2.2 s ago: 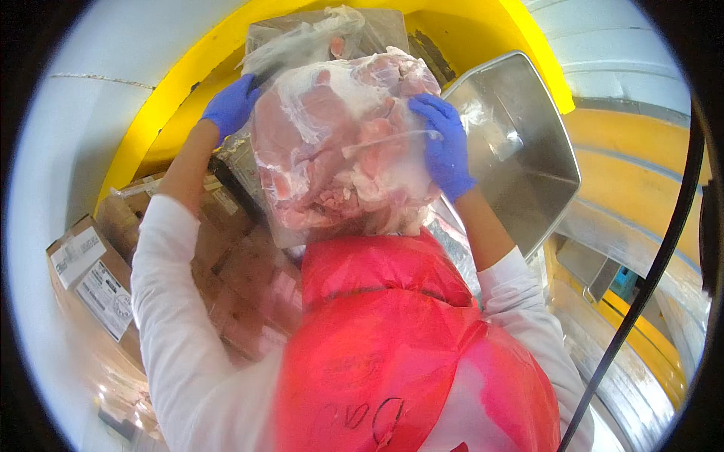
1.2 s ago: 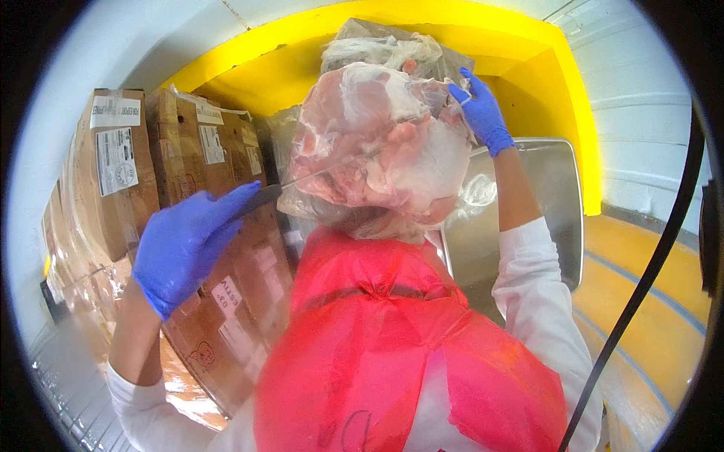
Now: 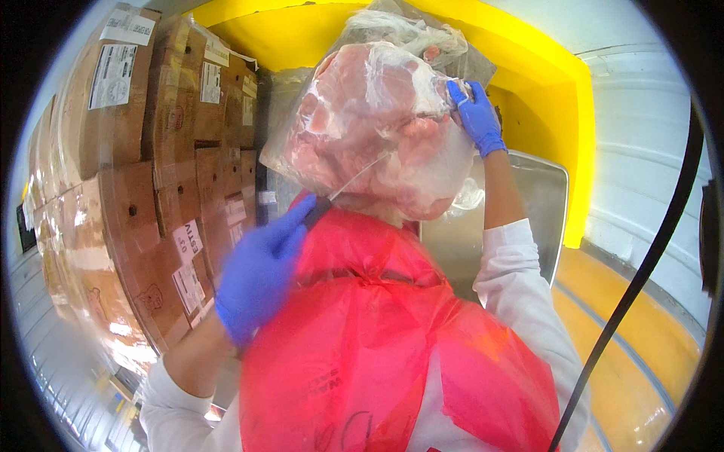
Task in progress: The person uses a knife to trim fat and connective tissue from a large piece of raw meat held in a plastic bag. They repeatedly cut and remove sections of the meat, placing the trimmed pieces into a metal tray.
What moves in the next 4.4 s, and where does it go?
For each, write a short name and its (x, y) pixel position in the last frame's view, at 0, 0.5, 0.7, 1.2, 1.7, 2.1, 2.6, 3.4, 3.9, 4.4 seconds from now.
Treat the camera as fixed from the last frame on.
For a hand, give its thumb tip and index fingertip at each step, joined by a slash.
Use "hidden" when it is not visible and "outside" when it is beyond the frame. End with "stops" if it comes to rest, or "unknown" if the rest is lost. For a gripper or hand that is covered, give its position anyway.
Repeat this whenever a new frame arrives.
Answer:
large piece of raw meat: (381, 128) (394, 158) (391, 163) (383, 182) (383, 192) (380, 199) (366, 162) (396, 133) (389, 125) (407, 137)
long knife with black handle: (337, 193) (337, 227) (336, 218) (320, 209) (315, 191) (313, 171) (277, 156) (286, 105) (316, 78) (437, 137)
left hand: (302, 236)/(307, 209) (309, 279)/(316, 253) (312, 261)/(319, 236) (292, 239)/(291, 213) (287, 231)/(277, 213) (287, 235)/(282, 218) (261, 216)/(256, 199) (271, 130)/(273, 117) (297, 102)/(304, 98) (408, 149)/(404, 143)
right hand: (449, 88)/(459, 90) (431, 82)/(439, 78) (436, 87)/(448, 76) (459, 101)/(468, 103) (466, 150)/(480, 157) (451, 167)/(478, 166) (396, 127)/(394, 123) (421, 148)/(408, 147) (430, 180)/(430, 173) (437, 196)/(426, 195)

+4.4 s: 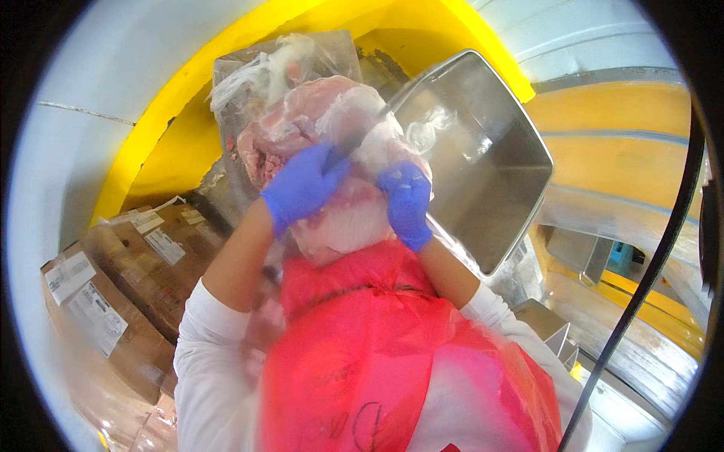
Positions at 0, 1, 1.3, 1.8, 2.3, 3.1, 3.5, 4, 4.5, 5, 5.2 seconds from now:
large piece of raw meat: (337, 164) (333, 189) (320, 188) (322, 183) (328, 166) (320, 163) (321, 165) (327, 165) (326, 164) (327, 151) (322, 153)
long knife with black handle: (356, 136) (265, 150) (232, 192) (244, 167) (246, 165) (293, 96) (302, 89) (244, 178) (254, 181) (279, 144) (310, 86)
left hand: (346, 165)/(338, 162) (265, 203)/(255, 169) (183, 249)/(188, 217) (181, 213)/(203, 178) (190, 221)/(220, 178) (248, 97)/(255, 69) (230, 71)/(237, 50) (210, 228)/(207, 195) (226, 238)/(225, 197) (264, 185)/(264, 150) (263, 84)/(253, 66)
right hand: (398, 175)/(390, 183) (394, 109)/(394, 108) (402, 160)/(415, 142) (406, 165)/(425, 158) (376, 96)/(370, 87) (351, 81)/(340, 76) (340, 118)/(342, 91) (351, 114)/(344, 90) (350, 99)/(349, 79) (334, 82)/(324, 71) (327, 95)/(321, 71)

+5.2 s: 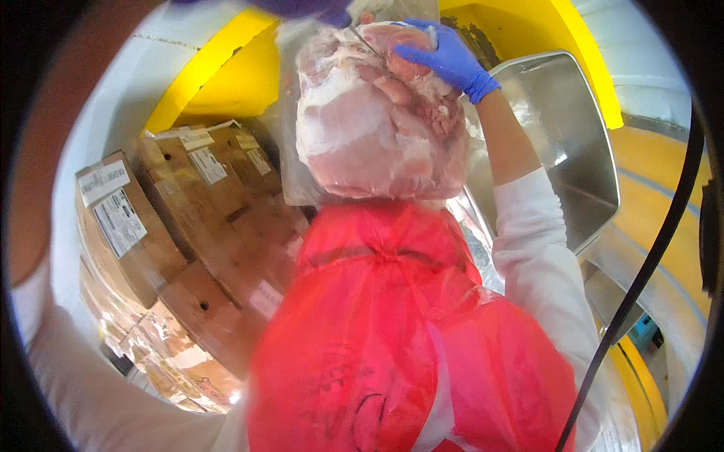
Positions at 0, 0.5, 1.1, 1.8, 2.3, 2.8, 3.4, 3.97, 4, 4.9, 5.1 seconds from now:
large piece of raw meat: (381, 111) (400, 113) (386, 117) (393, 114) (382, 114) (382, 118) (383, 115) (390, 118) (389, 120) (389, 111) (387, 109)
long knife with black handle: (360, 37) (427, 12) (278, 122) (338, 77) (336, 143) (349, 147) (282, 119) (296, 103) (294, 106) (316, 128) (318, 126)
left hand: (302, 29)/(300, 10) outside (233, 170)/(236, 119) (306, 109)/(309, 75) (326, 198)/(309, 165) (335, 201)/(331, 184) (252, 162)/(258, 114) (239, 145)/(246, 103) (241, 146)/(247, 104) (281, 198)/(276, 159) (298, 185)/(285, 153)
right hand: (397, 53)/(398, 27) (411, 78)/(436, 39) (410, 72)/(432, 33) (417, 71)/(440, 40) (401, 62)/(414, 32) (396, 55)/(410, 28) (389, 54)/(396, 24) (392, 54)/(399, 29) (390, 56)/(396, 30) (401, 30)/(396, 13) (392, 30)/(383, 13)

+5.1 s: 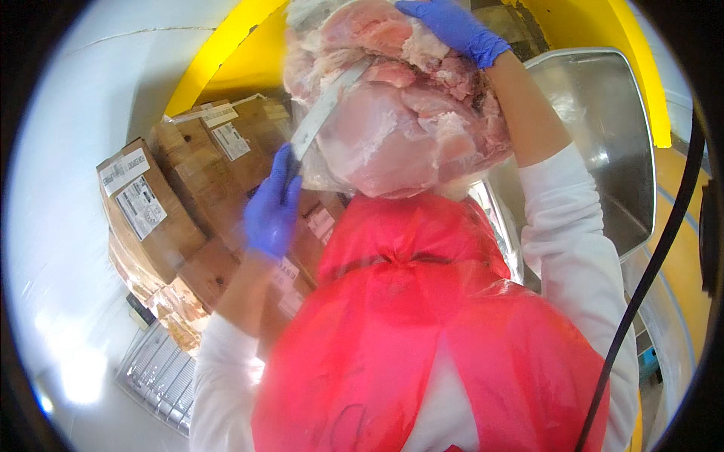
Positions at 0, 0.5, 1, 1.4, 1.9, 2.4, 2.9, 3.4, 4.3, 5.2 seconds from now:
large piece of raw meat: (396, 96) (395, 96) (376, 107) (378, 107) (392, 114) (390, 97) (400, 94) (394, 84) (392, 74) (389, 81)
long knife with black handle: (317, 118) (344, 138) (296, 177) (303, 177) (281, 161) (240, 129) (286, 114) (337, 120) (276, 98) (333, 117)
left hand: (297, 181)/(283, 148) (326, 208)/(332, 190) (295, 224)/(302, 205) (304, 220)/(306, 198) (261, 209)/(254, 178) (212, 161)/(217, 131) (262, 163)/(262, 128) (330, 178)/(321, 150) (248, 132)/(250, 107) (328, 168)/(313, 137)
right hand: (398, 7)/outside (401, 1)/outside (342, 73)/(325, 54) (380, 65)/(372, 59) (437, 72)/(425, 63) outside/(386, 3) outside/(389, 7) outside outside outside

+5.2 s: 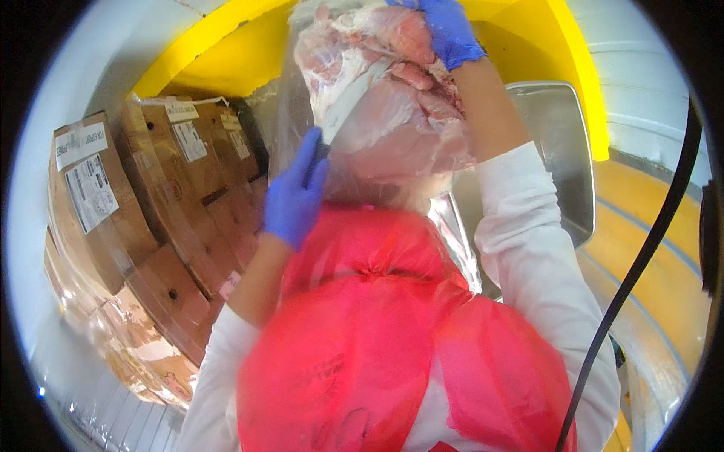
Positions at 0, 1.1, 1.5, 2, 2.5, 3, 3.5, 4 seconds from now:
large piece of raw meat: (385, 93) (394, 87) (400, 83) (419, 96) (399, 92) (397, 81) (390, 77) (387, 82)
long knife with black handle: (339, 113) (319, 102) (423, 3) (444, 5) (310, 102) (340, 110) (384, 1) (261, 30)
left hand: (325, 164)/(315, 130) (278, 157)/(265, 124) outside outside (263, 178)/(271, 131) (323, 182)/(315, 142) outside (201, 48)/(191, 37)
right hand: outside (399, 120)/(428, 88) (394, 113)/(416, 87) (416, 117)/(434, 86) (401, 114)/(425, 83) (388, 121)/(417, 85) (388, 120)/(416, 82) (413, 85)/(432, 45)

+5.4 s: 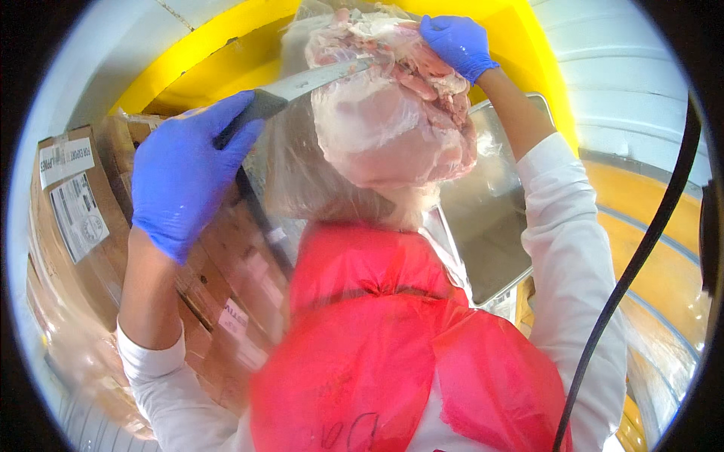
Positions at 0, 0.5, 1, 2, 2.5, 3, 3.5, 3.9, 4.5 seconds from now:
large piece of raw meat: (390, 99) (389, 104) (386, 94) (372, 92) (375, 88) (375, 89) (381, 81) (420, 111) (404, 78)
long knife with black handle: (294, 87) (336, 73) (388, 30) outside (325, 55) (318, 10) (405, 10) (353, 11) (269, 27)
left hand: (254, 126)/(244, 101) (294, 116)/(296, 70) (352, 50)/(355, 20) outside (281, 70)/(265, 54) (265, 10)/(235, 3) (384, 10)/outside (508, 44)/(501, 22) (223, 58)/(193, 65)
right hand: (423, 22)/(432, 31) (418, 23)/(420, 31) (434, 18)/(437, 30) (423, 13)/(422, 23) (434, 17)/(436, 29) (436, 20)/(436, 31) (454, 23)/(449, 37) (462, 28)/(454, 33) (396, 80)/(399, 87)

